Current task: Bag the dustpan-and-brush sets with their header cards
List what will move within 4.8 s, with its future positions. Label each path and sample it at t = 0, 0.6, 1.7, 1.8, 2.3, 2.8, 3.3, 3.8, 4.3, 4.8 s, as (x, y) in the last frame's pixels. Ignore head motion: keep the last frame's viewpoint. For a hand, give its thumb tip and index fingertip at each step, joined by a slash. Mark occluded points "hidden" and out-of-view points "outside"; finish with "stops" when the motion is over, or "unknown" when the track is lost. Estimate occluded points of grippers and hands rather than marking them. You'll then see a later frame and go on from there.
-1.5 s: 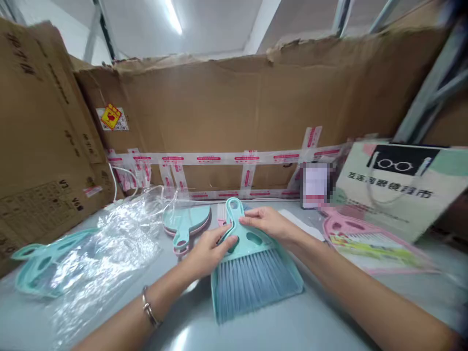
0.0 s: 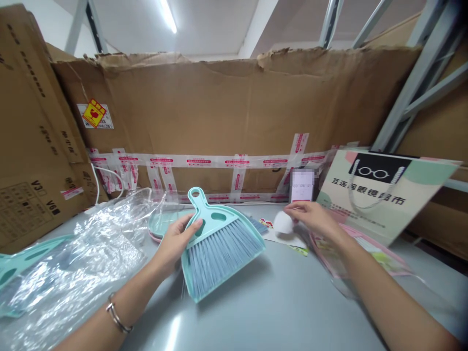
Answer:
teal dustpan and brush set: (218, 242) (222, 239) (226, 239) (224, 238) (225, 224) (222, 243) (233, 227) (237, 222) (243, 217) (221, 206)
yellow-green header card: (284, 223) (277, 207) (228, 268) (226, 264) (237, 234) (232, 242) (242, 229) (247, 228) (252, 225) (224, 209)
clear plastic bag: hidden hidden hidden hidden (119, 236) (121, 225) (210, 198) (224, 206) (234, 209) (225, 215)
left hand: (204, 220)/(206, 215) (208, 226)/(211, 223) (225, 255)/(221, 232) (223, 253)/(218, 231) (218, 234)/(211, 214) (166, 214)/(166, 207) (207, 241)/(218, 219) (219, 248)/(214, 212) (243, 265)/(241, 241) (207, 225)/(207, 234)
right hand: (284, 212)/(284, 212) (279, 198)/(282, 204) (229, 251)/(238, 255) (230, 248)/(236, 243) (232, 234)/(231, 226) (229, 242)/(228, 237) (238, 231)/(236, 224) (243, 229)/(242, 222) (247, 226)/(249, 221) (251, 222)/(253, 226)

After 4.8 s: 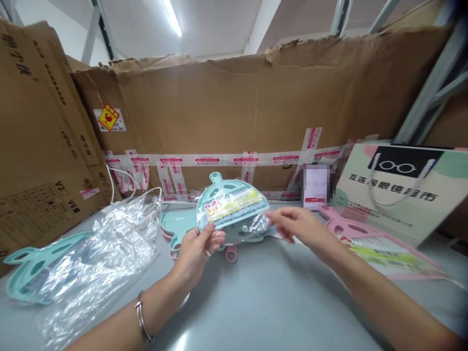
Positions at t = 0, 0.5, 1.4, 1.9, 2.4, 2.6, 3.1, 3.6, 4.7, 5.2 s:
teal dustpan and brush set: (230, 202) (238, 209) (238, 205) (240, 202) (234, 205) (231, 206) (258, 204) hidden (374, 251) (374, 251)
yellow-green header card: (234, 204) (242, 216) (241, 210) (244, 218) (238, 226) (235, 226) (262, 228) hidden (393, 270) (393, 270)
clear plastic bag: (235, 210) (240, 224) (240, 213) (240, 209) (233, 209) (231, 210) (254, 209) hidden (378, 259) (378, 259)
teal dustpan: (179, 223) (179, 223) (179, 223) (179, 223) (179, 223) (179, 223) (179, 223) (179, 223) (187, 221) (178, 201)
left hand: (217, 221)/(217, 230) (219, 218)/(221, 243) (219, 226)/(215, 218) (218, 227)/(216, 232) (213, 219)/(201, 204) (207, 215)/(209, 209) (213, 221)/(214, 212) (208, 215)/(214, 214) (171, 236)/(182, 241) (158, 195)/(163, 197)
right hand: (262, 218)/(264, 222) (260, 225)/(262, 216) (272, 212)/(256, 204) (271, 213)/(277, 219) (262, 219)/(276, 194) (264, 215)/(257, 204) (288, 212)/(287, 211) unknown

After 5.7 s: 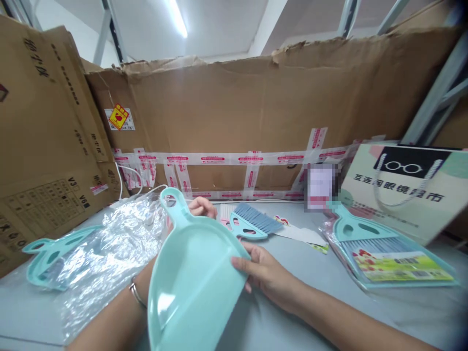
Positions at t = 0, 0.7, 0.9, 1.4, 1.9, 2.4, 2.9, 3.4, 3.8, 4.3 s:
teal dustpan: (196, 278) (191, 197) (190, 199) (178, 192) (210, 235) (241, 258) (240, 260) (240, 263) (237, 250) (232, 242)
teal brush with blue bristles: (250, 223) (250, 223) (237, 224) (250, 201) (244, 249) (238, 243) (238, 245) (239, 248) (234, 238) (230, 230)
yellow-green header card: (301, 234) (301, 234) (301, 234) (301, 234) (301, 234) (301, 234) (301, 234) (301, 234) (301, 234) (285, 229)
right hand: (230, 258)/(226, 258) (266, 232)/(252, 221) (246, 241)/(229, 229) (251, 195)/(254, 193) (245, 216)/(248, 215) (234, 208)/(239, 211) (235, 217)/(231, 218) (232, 218)/(231, 220) (277, 200)/(274, 195) (292, 240)/(280, 227)

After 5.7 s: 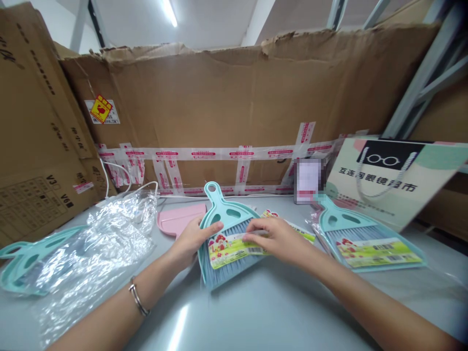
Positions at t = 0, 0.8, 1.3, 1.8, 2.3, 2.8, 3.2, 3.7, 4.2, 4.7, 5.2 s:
teal dustpan: (229, 237) (226, 227) (238, 222) (234, 228) (233, 239) (236, 239) (240, 231) (251, 213) (236, 214) (233, 208) (240, 204)
teal brush with blue bristles: (227, 225) (222, 215) (232, 212) (228, 217) (224, 231) (231, 220) (235, 215) (245, 202) (232, 202) (230, 199) (238, 196)
yellow-green header card: (235, 249) (230, 227) (245, 222) (247, 226) (240, 236) (244, 232) (248, 228) (260, 215) (240, 211) (234, 202) (240, 201)
clear plastic bag: (118, 232) (118, 232) (117, 223) (153, 196) (187, 200) (215, 203) (221, 207) (242, 197) (230, 199) (231, 206) (236, 209)
left hand: (226, 223)/(224, 222) (222, 222)/(216, 212) (146, 207)/(133, 200) (155, 192)/(157, 193) (197, 204)/(200, 202) (227, 225)/(232, 223) (231, 227)/(237, 223) (237, 221)/(219, 205) (225, 215)/(222, 211) (217, 221)/(219, 206) (213, 209)/(210, 212)
right hand: (245, 236)/(249, 243) (234, 228)/(230, 224) (243, 225)/(243, 221) (243, 227)/(239, 223) (237, 236)/(235, 235) (237, 235)/(233, 232) (241, 230)/(239, 227) (254, 219)/(253, 213) (258, 208)/(255, 208) (256, 215)/(255, 205) (256, 214)/(261, 216)

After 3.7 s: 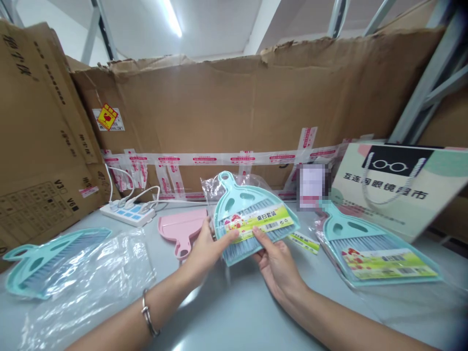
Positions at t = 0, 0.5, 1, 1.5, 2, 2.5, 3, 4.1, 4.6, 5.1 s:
teal dustpan: (250, 220) (234, 221) (231, 216) (239, 211) (232, 210) (227, 204) (233, 208) hidden (352, 233) (361, 239)
teal brush with blue bristles: (244, 209) (229, 210) (225, 209) (234, 204) (226, 203) (223, 197) (230, 201) hidden (348, 226) (355, 234)
yellow-green header card: (257, 223) (237, 219) (228, 212) (236, 209) (231, 212) (227, 210) (235, 221) hidden (365, 243) (381, 254)
clear plastic bag: (240, 205) (228, 206) (228, 214) (233, 217) (229, 216) (227, 208) (232, 211) hidden (359, 251) (367, 249)
left hand: (236, 228)/(218, 211) (224, 222)/(221, 217) (216, 228)/(218, 213) (212, 215)/(210, 219) (218, 237)/(217, 213) (214, 223)/(212, 223) (210, 224)/(202, 206) (199, 212)/(201, 203) (194, 208)/(197, 203) (191, 237)/(189, 243)
right hand: (253, 227)/(252, 220) (258, 215)/(255, 214) (255, 222)/(255, 212) (256, 221)/(261, 223) (252, 221)/(258, 224) (252, 227)/(265, 198) (246, 225)/(258, 218) unknown

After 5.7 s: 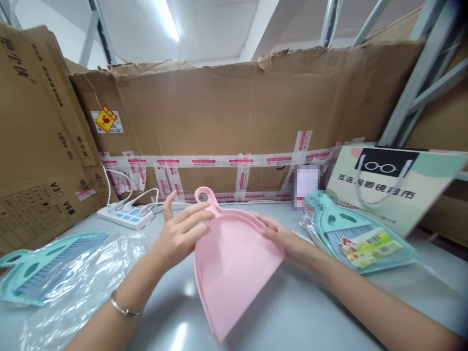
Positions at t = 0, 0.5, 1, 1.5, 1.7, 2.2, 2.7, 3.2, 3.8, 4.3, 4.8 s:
pink dustpan: (233, 261) (222, 224) (190, 194) (199, 213) (204, 232) (231, 251) (238, 261) (238, 262) (234, 266) (234, 267) (222, 278)
pink brush with white bristles: (228, 245) (228, 245) (234, 231) (228, 230) (233, 237) (232, 236) (237, 249) (238, 250) (234, 254) (233, 254) (221, 263)
left hand: (203, 224)/(206, 234) (203, 213)/(204, 212) (170, 197)/(170, 192) (187, 208)/(186, 194) (207, 214)/(212, 205) (219, 223)/(223, 216) (224, 231)/(228, 224) (224, 230)/(229, 224) (224, 230)/(229, 226) (226, 233)/(230, 227) (220, 232)/(221, 239)
right hand: (257, 229)/(248, 221) (257, 220)/(248, 216) (233, 241)/(231, 245) (235, 197)/(236, 201) (230, 207)/(229, 208) (233, 200)/(235, 201) (233, 212)/(235, 217) (233, 213)/(233, 217) (229, 219)/(229, 220) (228, 219)/(229, 222) (219, 225)/(217, 227)

